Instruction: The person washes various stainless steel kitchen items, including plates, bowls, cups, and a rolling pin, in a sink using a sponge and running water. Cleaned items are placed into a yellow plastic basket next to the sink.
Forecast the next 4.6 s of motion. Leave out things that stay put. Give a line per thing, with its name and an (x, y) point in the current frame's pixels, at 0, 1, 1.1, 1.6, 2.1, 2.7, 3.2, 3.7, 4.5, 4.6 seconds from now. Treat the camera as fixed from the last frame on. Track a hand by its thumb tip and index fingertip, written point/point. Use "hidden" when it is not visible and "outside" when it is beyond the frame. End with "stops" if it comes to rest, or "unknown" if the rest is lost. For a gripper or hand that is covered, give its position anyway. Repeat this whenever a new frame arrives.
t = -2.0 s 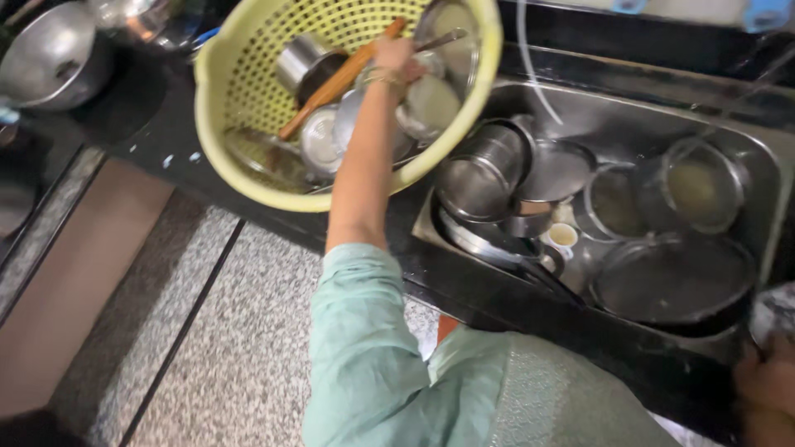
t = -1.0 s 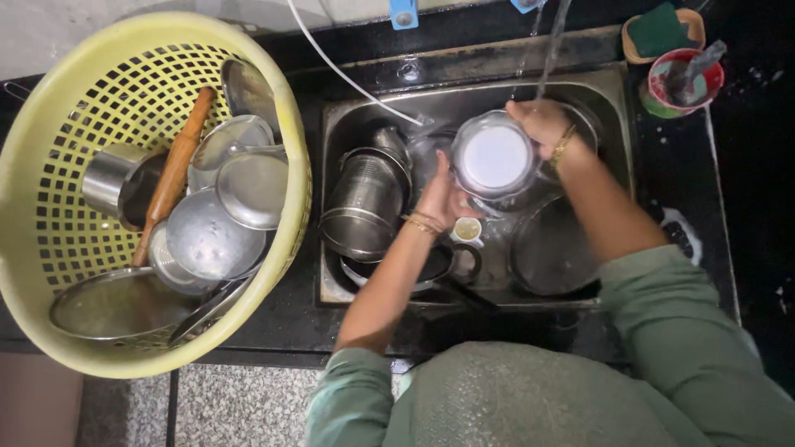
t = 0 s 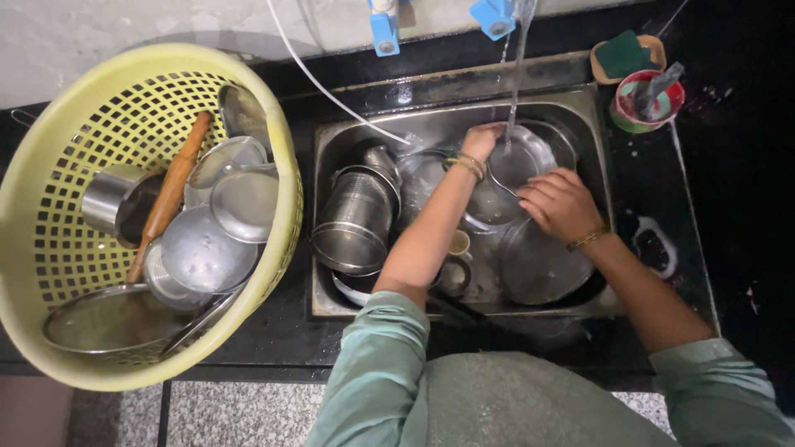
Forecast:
shallow steel bowl: (519, 160) (483, 170) (502, 160) (503, 155) (492, 153) (493, 139) (551, 147) (509, 156) (431, 184) (370, 170)
left hand: (505, 125)/(512, 120) (460, 161)/(465, 143) (459, 155)/(462, 138) (460, 147)/(468, 137) (444, 149)/(468, 142) (450, 141)/(483, 131) (527, 112)/(537, 108) (466, 124)/(493, 107) (395, 170)/(406, 177) (324, 165)/(340, 168)
right hand: (523, 205)/(520, 194) (471, 202)/(458, 177) (475, 196)/(462, 169) (471, 208)/(467, 165) (503, 192)/(498, 182) (513, 97)/(508, 102) (556, 191)/(551, 189) (527, 202)/(526, 198) (546, 266)/(532, 255) (562, 285)/(550, 274)

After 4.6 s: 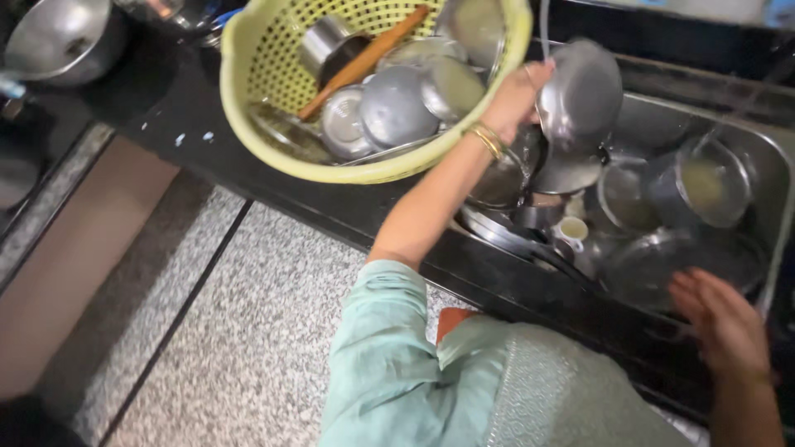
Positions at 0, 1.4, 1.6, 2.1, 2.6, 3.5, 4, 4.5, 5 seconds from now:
shallow steel bowl: (580, 96) (422, 44) stops
deep aluminium pot: (701, 185) (701, 185) (705, 187) (725, 181) (722, 190) (722, 190) (722, 174) (749, 195) (779, 168)
left hand: (551, 67)/(558, 79) (699, 253)/outside (749, 346)/outside outside (636, 238)/(641, 216) (608, 266)/(609, 257) (597, 263)/(600, 255) (588, 249)/(591, 240) (606, 226)/(606, 212)
right hand: (709, 288)/(696, 276) (666, 201)/(663, 197) (675, 202)/(674, 199) (706, 149)/(708, 141) (724, 273)/(768, 277) (777, 286)/(790, 288) (682, 235)/(716, 202) (764, 220)/(758, 222) (793, 218)/(773, 210)

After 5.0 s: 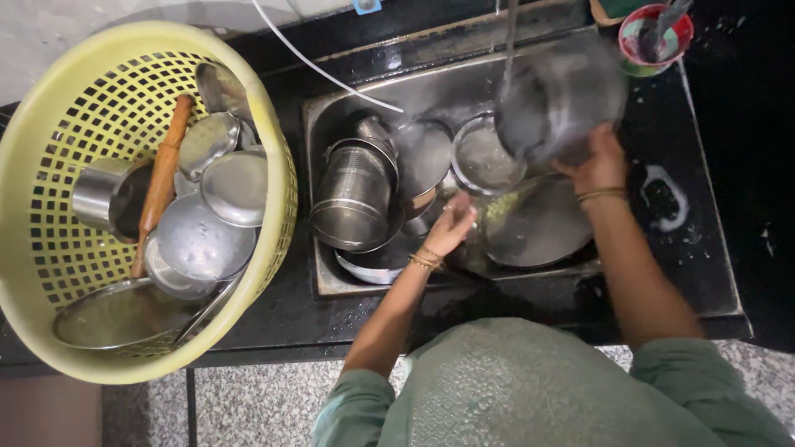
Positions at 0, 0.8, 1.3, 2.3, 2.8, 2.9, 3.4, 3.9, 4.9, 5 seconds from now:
deep aluminium pot: (559, 102) (512, 122) (535, 65) (533, 91) (500, 118) (494, 123) (513, 146) (519, 188) (569, 272) (569, 271)
grey scrubbing pad: (661, 27) (661, 27) (661, 27) (661, 27) outside (634, 5) (632, 20) (629, 43) hidden hidden
left hand: (472, 211)/(467, 194) (484, 108)/(486, 90) (505, 70)/(512, 24) (494, 80)/(512, 46) (503, 149)/(500, 141) (490, 163)/(487, 157) (493, 178)/(497, 177) (478, 188)/(488, 170) (627, 235)/(625, 223) (632, 237)/(632, 222)
right hand: (596, 131)/(581, 127) (539, 159)/(535, 136) (505, 146)/(496, 126) (510, 154)/(507, 139) (642, 18)/outside (631, 23)/(630, 0) (600, 56)/(611, 16) (610, 51)/(624, 33) (589, 262)/(583, 251) (575, 266)/(576, 248)

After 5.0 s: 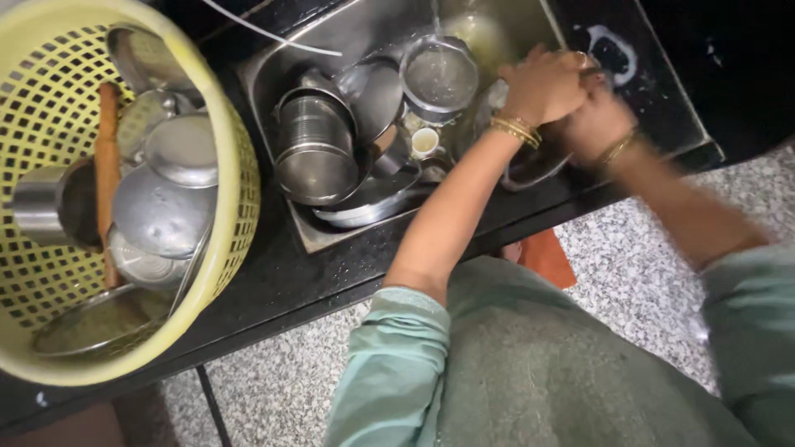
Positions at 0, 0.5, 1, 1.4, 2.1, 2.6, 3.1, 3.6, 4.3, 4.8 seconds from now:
deep aluminium pot: (534, 130) (556, 114) (527, 115) (521, 123) (535, 99) (543, 103) (533, 106) (538, 118) (523, 118) (536, 115)
left hand: (589, 82)/(587, 70) (585, 67)/(584, 55) (534, 88)/(525, 61) (542, 74)/(542, 56) (566, 64)/(563, 44) (539, 62)/(543, 38) (537, 80)/(528, 60) (559, 75)/(556, 62) (524, 78)/(534, 64) (545, 80)/(549, 64)
right hand: (541, 135)/(539, 118) (522, 144)/(520, 136) (477, 172)/(479, 153) (539, 133)/(534, 104) (502, 144)/(493, 125) (493, 156)/(495, 138) (488, 161)/(495, 145) (497, 162)/(496, 137) (478, 120)/(483, 104) (499, 126)/(496, 105)

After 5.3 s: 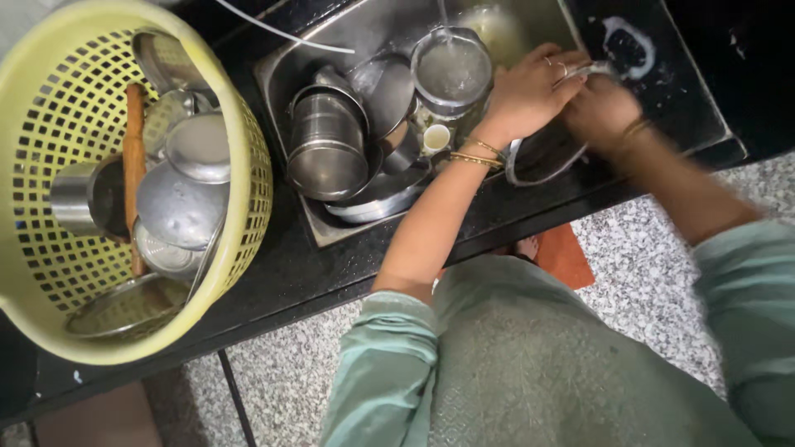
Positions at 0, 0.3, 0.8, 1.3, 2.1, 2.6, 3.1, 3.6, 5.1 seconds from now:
deep aluminium pot: (549, 127) (541, 106) (522, 127) (514, 132) (511, 128) (518, 121) (525, 118) (464, 117) (452, 115)
grey scrubbing pad: hidden hidden (566, 54) (563, 46) (556, 60) hidden hidden hidden outside
left hand: (577, 77)/(581, 60) (535, 71)/(531, 43) (501, 144)/(516, 95) (495, 152)/(493, 101) (474, 144)/(488, 102) (490, 101)/(494, 75) (488, 110)/(498, 79) (407, 118)/(427, 100) (413, 105)/(429, 113)
right hand: (531, 146)/(540, 113) (526, 121)/(514, 123) (555, 35)/(552, 41) (535, 52)/(539, 53) (553, 60)/(556, 56) (472, 166)/(462, 148) (474, 142)/(476, 112) (497, 107)/(493, 113) outside

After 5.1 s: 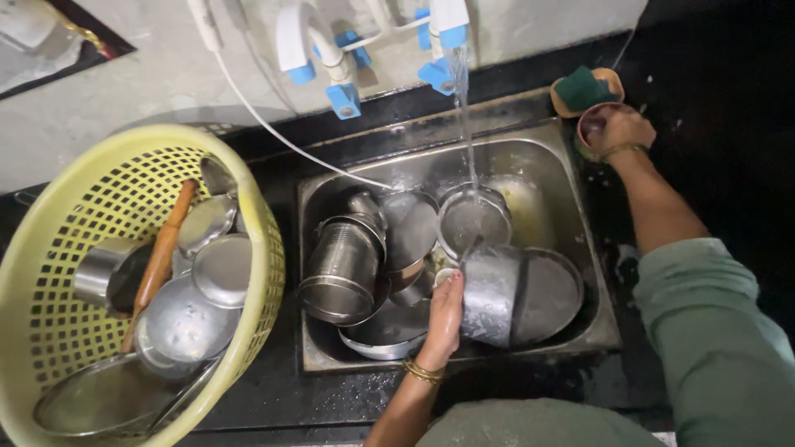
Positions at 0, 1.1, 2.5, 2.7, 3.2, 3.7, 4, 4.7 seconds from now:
deep aluminium pot: (489, 293) (562, 309) (566, 341) (551, 349) (549, 339) (545, 364) (546, 345) (532, 320)
grey scrubbing pad: (598, 127) hidden hidden hidden hidden hidden hidden (525, 363)
left hand: (455, 276)/(469, 285) (511, 310)/(515, 312) (530, 340)/(542, 323) (522, 279)/(555, 306) (511, 335)/(515, 324) (522, 303)/(547, 320) (504, 334)/(510, 316) (458, 301)/(473, 294)
right hand: (589, 130)/(599, 115) (524, 354)/(552, 303) (561, 318)/(569, 271) (527, 375)/(558, 305) (530, 361)/(547, 294) (542, 353)/(558, 284) (514, 392)/(530, 335) (515, 379)/(514, 354)

